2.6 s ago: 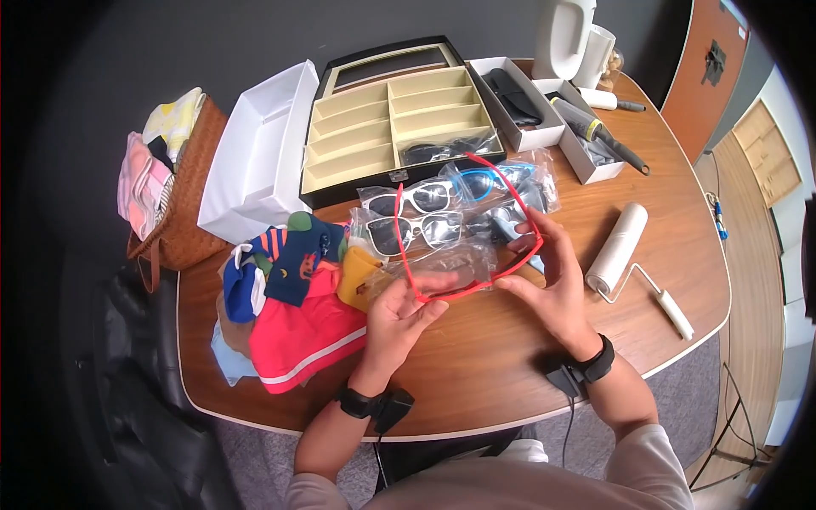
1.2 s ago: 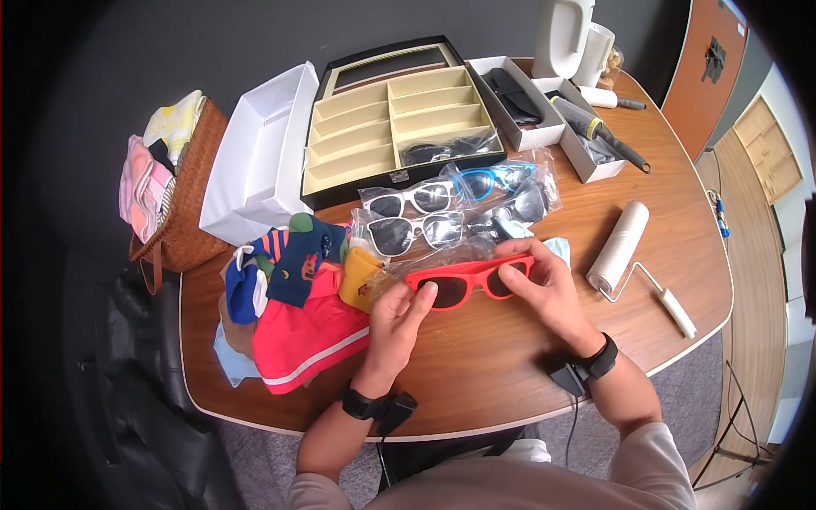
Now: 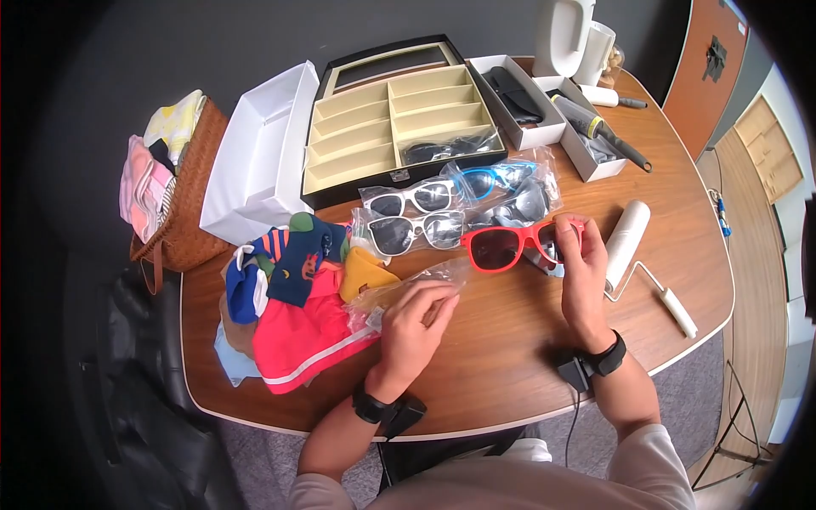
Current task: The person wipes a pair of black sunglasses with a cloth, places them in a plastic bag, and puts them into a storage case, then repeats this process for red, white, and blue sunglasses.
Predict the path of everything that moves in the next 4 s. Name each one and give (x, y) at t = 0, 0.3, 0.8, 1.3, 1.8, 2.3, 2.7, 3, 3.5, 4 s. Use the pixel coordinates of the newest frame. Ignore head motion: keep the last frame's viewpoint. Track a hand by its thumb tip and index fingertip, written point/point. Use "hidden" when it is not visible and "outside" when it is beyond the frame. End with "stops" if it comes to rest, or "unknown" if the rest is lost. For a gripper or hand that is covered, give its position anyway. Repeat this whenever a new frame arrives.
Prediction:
red sunglasses: (524, 241) (525, 248) (518, 256) (481, 284) (464, 291) (448, 273) (432, 275) (431, 277) (412, 270) (412, 277)
clear plastic bag: (408, 292) (411, 284) (412, 288) (418, 303) (437, 301) (427, 273) (420, 272) (419, 274) (421, 278) (424, 284)
left hand: (455, 300)/(452, 291) (448, 297)/(438, 292) (455, 309)/(449, 303) (471, 322)/(473, 306) (478, 333)/(479, 311) (421, 289)/(429, 253) (407, 270)/(416, 247) (424, 279)/(430, 254) (432, 284)/(432, 263) (436, 291)/(432, 259)
right hand: (562, 219)/(557, 220) (561, 222)/(556, 224) (546, 230)/(543, 236) (490, 280)/(482, 270) (492, 287)/(479, 270) (497, 275)/(489, 255) (490, 287)/(482, 278) (487, 292)/(485, 286) (480, 309)/(483, 300) (482, 310)/(474, 294)

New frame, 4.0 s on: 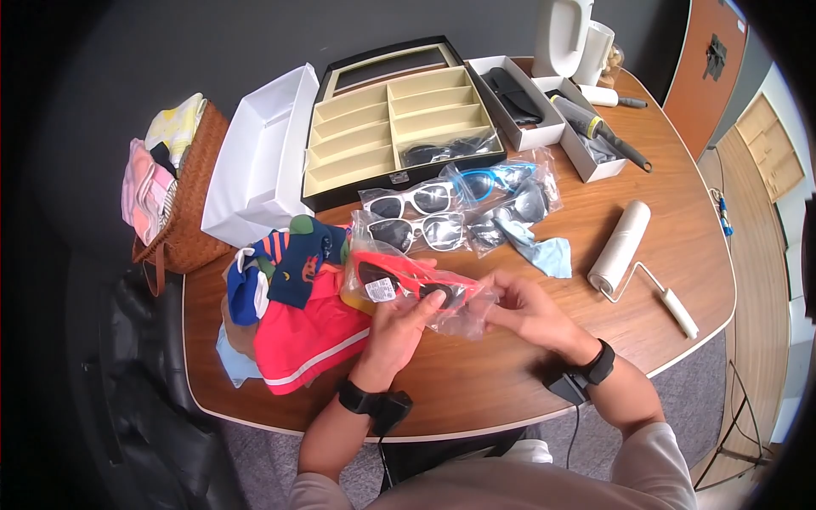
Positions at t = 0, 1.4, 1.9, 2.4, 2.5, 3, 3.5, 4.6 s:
red sunglasses: (411, 279) (453, 274) (439, 285) (429, 269) (442, 247) (437, 114) (437, 126) (435, 127)
clear plastic bag: (421, 287) (454, 280) (446, 291) (441, 275) (446, 249) (437, 114) (437, 126) (437, 126)
black sunglasses: (507, 214) (507, 214) (507, 214) (507, 214) (507, 214) (507, 214) (507, 214) (496, 233)
clear plastic bag: (513, 213) (513, 213) (513, 213) (513, 213) (513, 213) (513, 213) (513, 213) (500, 232)
light blue cleaning cloth: (537, 250) (537, 250) (537, 250) (537, 250) (537, 250) (537, 250) (537, 250) (489, 251)
left hand: (434, 293)/(431, 261) (417, 276)/(424, 264) (405, 272)/(413, 271) (414, 275)/(417, 265) (411, 271)/(415, 260) (424, 274)/(424, 267) (426, 275)/(425, 270) (434, 283)/(431, 275)
right hand: (480, 312)/(472, 296) (502, 267)/(500, 239) (483, 292)/(484, 287) (477, 263)/(472, 248) (488, 230)/(479, 219) (468, 101)/(460, 101) (463, 115)/(458, 112) (496, 268)/(497, 247)

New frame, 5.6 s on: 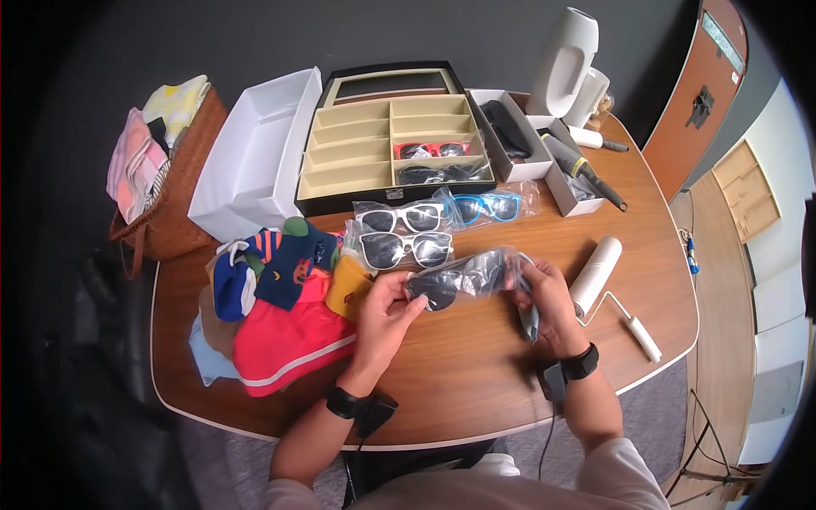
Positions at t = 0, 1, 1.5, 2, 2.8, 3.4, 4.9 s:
black sunglasses: (462, 282) (551, 224) (485, 276) (443, 288) (447, 291) (455, 297) (457, 298)
clear plastic bag: (465, 277) (440, 260) (452, 258) (472, 263) stops
light blue cleaning cloth: (528, 300) (564, 288) (534, 302) (507, 287) (513, 289) (520, 284) (526, 289)
left hand: (421, 301)/(411, 276) (401, 287)/(391, 272) (413, 297)/(403, 268) (423, 295)/(429, 281) (427, 297)/(433, 290) (439, 308)/(446, 297) (437, 310)/(446, 296)
right hand: (512, 259)/(502, 270) (590, 236)/(585, 232) (530, 253)/(522, 248) (511, 257)/(506, 248) (502, 267)/(500, 260) (489, 274)/(502, 260) (493, 273)/(507, 257)

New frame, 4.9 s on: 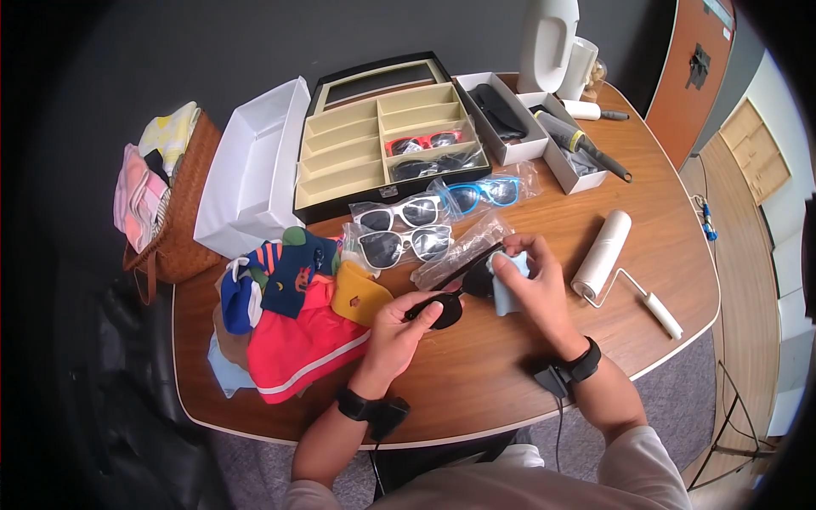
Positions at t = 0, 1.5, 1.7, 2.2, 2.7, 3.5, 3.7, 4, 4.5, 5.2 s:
black sunglasses: (459, 291) (475, 276) (464, 273) (459, 267) (479, 283) (444, 265) (448, 268) (450, 271) (469, 281) (468, 284)
light blue cleaning cloth: (509, 279) (463, 323) (474, 316) (474, 317) (462, 323) (512, 251) (514, 252) (517, 277) (496, 294) (506, 290)
left hand: (437, 305)/(447, 290) (457, 338)/(459, 286) (453, 333)/(455, 282) (442, 326)/(445, 279) (456, 339)/(463, 291) (423, 302)/(433, 274) (426, 304)/(437, 275) (429, 307)/(439, 277) (447, 320)/(459, 297) (449, 323)/(462, 299)
right hand: (490, 262)/(506, 243) (448, 314)/(454, 319) (456, 301)/(464, 315) (456, 304)/(469, 321) (445, 320)/(459, 327) (524, 241)/(513, 253) (524, 242)/(522, 238) (517, 248)/(517, 246) (483, 270)/(499, 267) (493, 261)/(501, 253)

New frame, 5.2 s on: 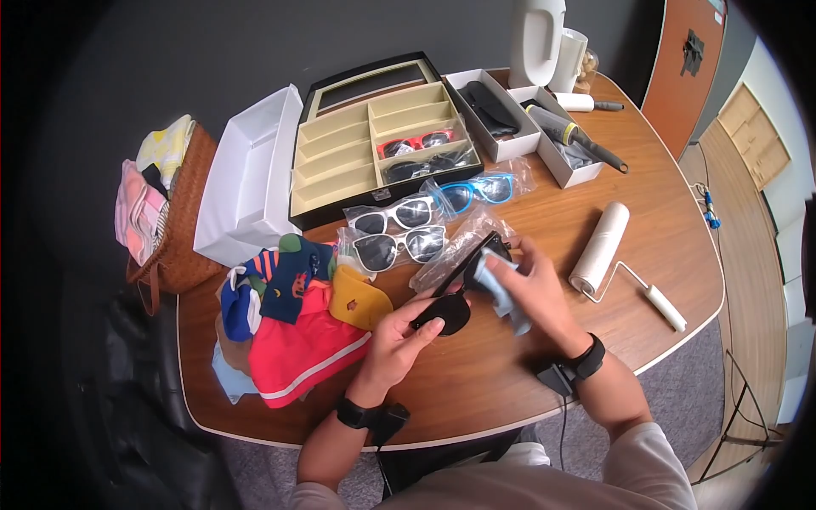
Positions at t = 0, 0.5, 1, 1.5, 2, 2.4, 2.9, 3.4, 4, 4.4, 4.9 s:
black sunglasses: (462, 284) (462, 283) (449, 273) (442, 265) (457, 270) (453, 299) (446, 306) (453, 305) (451, 322) (451, 318) (434, 307)
light blue cleaning cloth: (500, 288) (487, 293) (510, 264) (467, 277) (470, 300) (478, 319) (470, 268) (481, 291) (457, 283) (462, 276) (500, 251)
left hand: (443, 324)/(456, 299) (439, 320)/(450, 297) (430, 310)/(439, 287) (458, 344)/(436, 275) (439, 339)/(429, 281) (431, 314)/(430, 299) (437, 320)/(428, 300) (436, 324)/(439, 294) (438, 318)/(439, 305) (438, 321)/(438, 302) (398, 303)/(393, 289)
right hand: (485, 260)/(494, 251) (476, 268)/(484, 260) (524, 230)/(517, 237) (464, 309)/(462, 261) (472, 294)/(468, 261) (471, 285)/(471, 275) (471, 298)/(474, 281) (471, 289)/(487, 274) (461, 321)/(459, 303) (469, 311)/(469, 294) (505, 261)/(514, 259)

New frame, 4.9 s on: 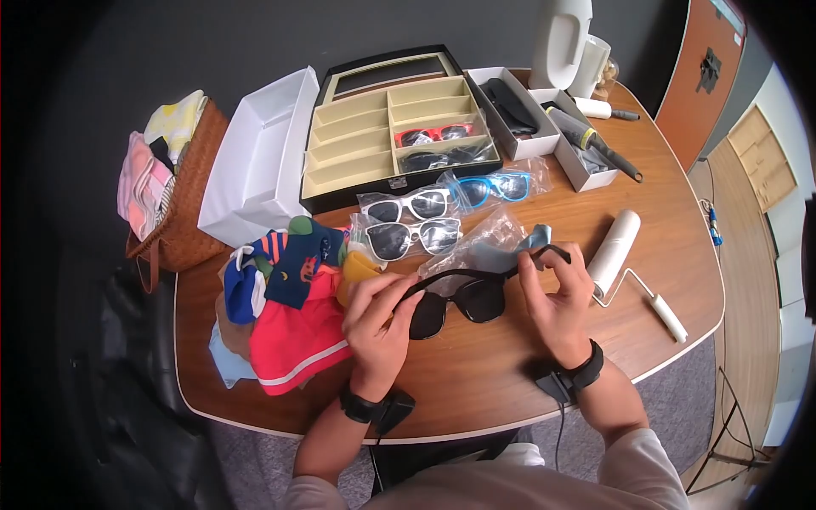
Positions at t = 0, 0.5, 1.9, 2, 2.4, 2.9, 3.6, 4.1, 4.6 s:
black sunglasses: (450, 300) (446, 292) (452, 304) (450, 304) (455, 310) (461, 317) (467, 331) stops
light blue cleaning cloth: (520, 247) (535, 242) (545, 257) (534, 263) (493, 290) (494, 301) (495, 307) (487, 315) (484, 318)
left hand: (412, 294)/(410, 279) (382, 292)/(379, 285) (455, 305)/(453, 279) (454, 304)/(450, 278) (458, 310)/(453, 284) (460, 317)/(459, 288) (465, 331)/(470, 298) (468, 333)/(474, 304) (466, 330)/(469, 299)
right hand: (524, 258)/(534, 256) (520, 261)/(530, 257) (551, 249)/(568, 236) (533, 252)/(547, 231) (481, 283)/(486, 266) (483, 281)/(482, 291) (477, 283)/(476, 295) (465, 303)/(465, 302) (464, 312)/(465, 304)

